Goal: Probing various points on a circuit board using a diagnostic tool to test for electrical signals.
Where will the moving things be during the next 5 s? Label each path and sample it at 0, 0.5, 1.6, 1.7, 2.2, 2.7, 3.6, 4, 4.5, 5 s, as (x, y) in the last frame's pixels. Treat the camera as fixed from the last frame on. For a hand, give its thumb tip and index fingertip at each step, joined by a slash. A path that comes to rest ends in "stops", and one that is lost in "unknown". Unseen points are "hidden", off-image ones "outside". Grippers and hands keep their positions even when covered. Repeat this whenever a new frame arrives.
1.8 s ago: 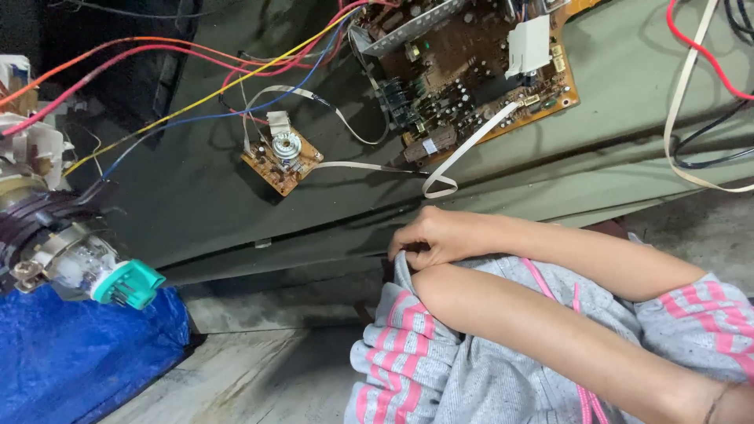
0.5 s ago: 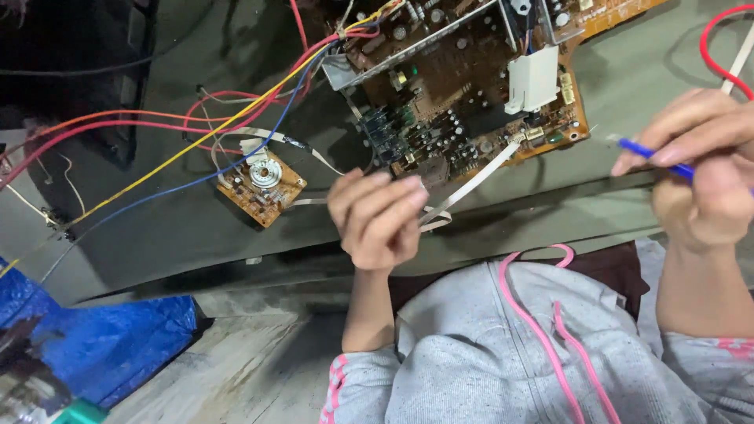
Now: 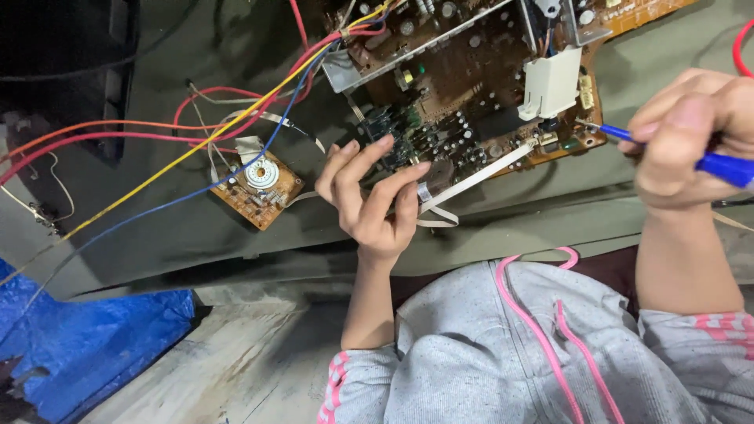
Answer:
blue tester screwdriver: (695, 159) (685, 158) (683, 138) (682, 136) (677, 136) (676, 138) (682, 146) (675, 147) (671, 147) (694, 151)
left hand: (419, 182)/(423, 165) (418, 173)/(418, 181) (425, 171)/(408, 197) (425, 172)/(407, 200) stops
right hand: (688, 101)/(668, 127) (659, 84)/(660, 146) (664, 68)/(669, 121) (661, 63)/(672, 120) (658, 68)/(669, 122) (659, 72)/(667, 125) (671, 85)/(656, 122) (657, 80)/(660, 134) (653, 78)/(656, 133) (712, 108)/(683, 140)

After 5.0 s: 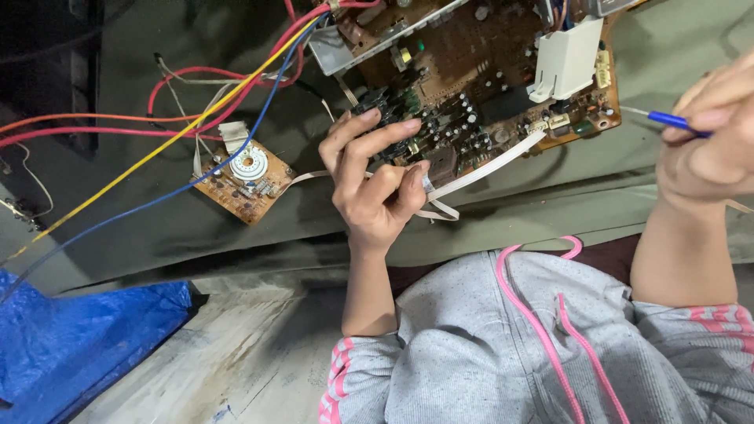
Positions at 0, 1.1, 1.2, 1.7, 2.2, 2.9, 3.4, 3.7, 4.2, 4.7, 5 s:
blue tester screwdriver: (713, 132) (735, 140) (735, 143) (749, 158) outside (751, 122) (752, 118) outside outside outside outside
left hand: (427, 158)/(408, 192) (433, 167)/(429, 173) (434, 168)/(431, 170) (431, 161)/(431, 169) (432, 163)/(435, 168) (432, 161)/(432, 167) (432, 159)/(429, 172) (434, 159)/(428, 172) (435, 153)/(426, 173) stops
right hand: (735, 85)/(701, 120) (728, 77)/(735, 129) (724, 75)/(735, 129) (697, 81)/(711, 148) (679, 64)/(717, 134) (694, 52)/(719, 117) (702, 50)/(713, 115) (697, 49)/(723, 111) (751, 25)/(749, 105) (720, 30)/(737, 102) (728, 22)/(737, 102)

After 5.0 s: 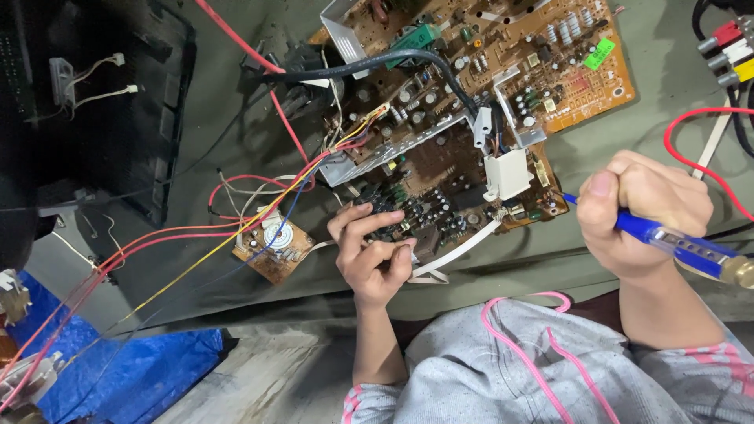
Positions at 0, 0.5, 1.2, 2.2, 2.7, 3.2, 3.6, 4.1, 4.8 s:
blue tester screwdriver: (654, 233) (650, 234) (651, 241) (638, 238) (636, 236) (641, 239) (633, 237) (624, 235) (635, 252)
right hand: (600, 165)/(617, 218) (594, 167)/(616, 221) (599, 173)/(610, 221) (588, 172)/(604, 221) (585, 170)/(602, 222) (593, 174)/(605, 223) (584, 174)/(596, 223) (578, 172)/(599, 223) (590, 191)/(587, 226)

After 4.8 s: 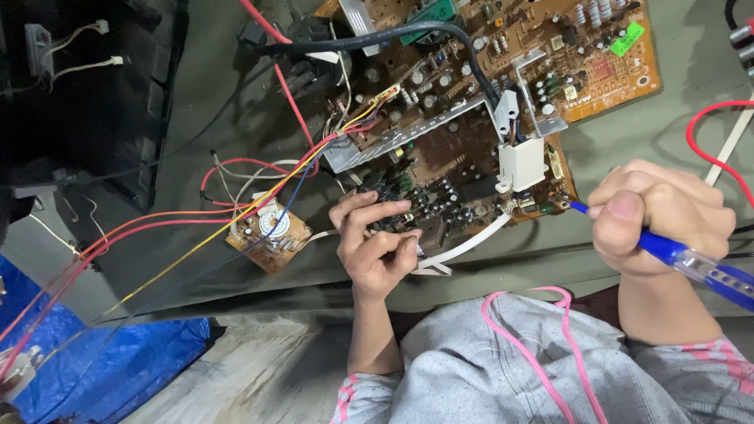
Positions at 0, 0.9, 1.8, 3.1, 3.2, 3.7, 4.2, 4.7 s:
blue tester screwdriver: (666, 250) (659, 242) (659, 241) (689, 267) (694, 271) (641, 295) (574, 301) (563, 288)
left hand: (416, 231)/(410, 247) (415, 232)/(410, 246) (417, 233)/(411, 248) (419, 239)/(412, 258) (421, 244)/(411, 261) (418, 253)/(406, 273) (415, 247)/(401, 265) (413, 243)/(403, 261)
right hand: (620, 183)/(612, 220) (613, 173)/(627, 222) (611, 177)/(620, 225) (636, 231)/(647, 221) (652, 230)/(651, 228) (608, 231)/(623, 262) (564, 237)/(579, 274) (553, 228)/(575, 268)

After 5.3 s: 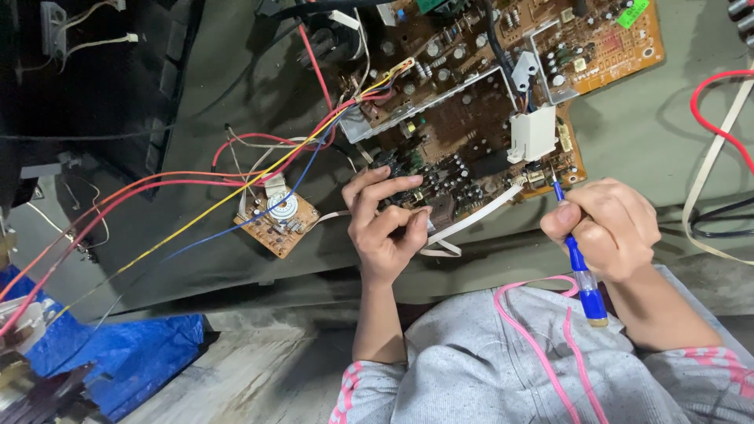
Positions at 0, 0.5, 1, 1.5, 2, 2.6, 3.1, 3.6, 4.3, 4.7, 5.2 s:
blue tester screwdriver: (575, 250) (570, 251) (568, 250) (566, 250) (613, 270) (677, 263) (666, 266) (669, 268) (678, 271) (685, 270) (685, 264)
left hand: (426, 207)/(414, 230) (426, 210)/(416, 228) (427, 210)/(417, 228) (426, 210)/(416, 228) (424, 211)/(416, 226) (567, 206)/(560, 206) (563, 179)/(557, 198) (579, 177)/(571, 188) (593, 190)/(593, 180) (568, 196)/(587, 172) (577, 195)/(524, 146)
right hand: (568, 191)/(584, 229) (557, 191)/(582, 232) (557, 188)/(579, 228) (560, 187)/(576, 228) (590, 225)/(597, 222) (675, 205)/(677, 215) (651, 203)/(650, 233) (651, 204)/(663, 228) (660, 205)/(671, 239) (653, 219)/(635, 220) (660, 208)/(663, 217)

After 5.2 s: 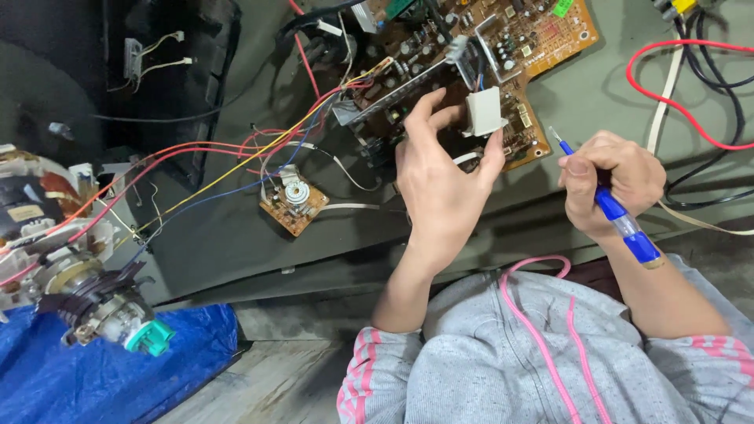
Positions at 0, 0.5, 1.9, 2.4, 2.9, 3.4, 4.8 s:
blue tester screwdriver: (606, 199) (608, 208) (611, 200) (607, 192) (604, 195) (601, 194) (593, 190)
white plastic switch housing with black cable: (485, 112) (436, 105) (221, 24) hidden hidden hidden hidden
left hand: (494, 137)/(438, 94) (426, 161)/(389, 83) (245, 59)/(218, 37) (495, 139)/(491, 140) (504, 129)/(499, 137) (507, 133)/(502, 141) (445, 166)/(444, 160)
right hand: (576, 152)/(584, 162) (580, 159)/(588, 170) (585, 149)/(592, 163) (579, 141)/(580, 152) (573, 146)/(578, 156) (572, 145)/(577, 158) (561, 154)/(549, 146)

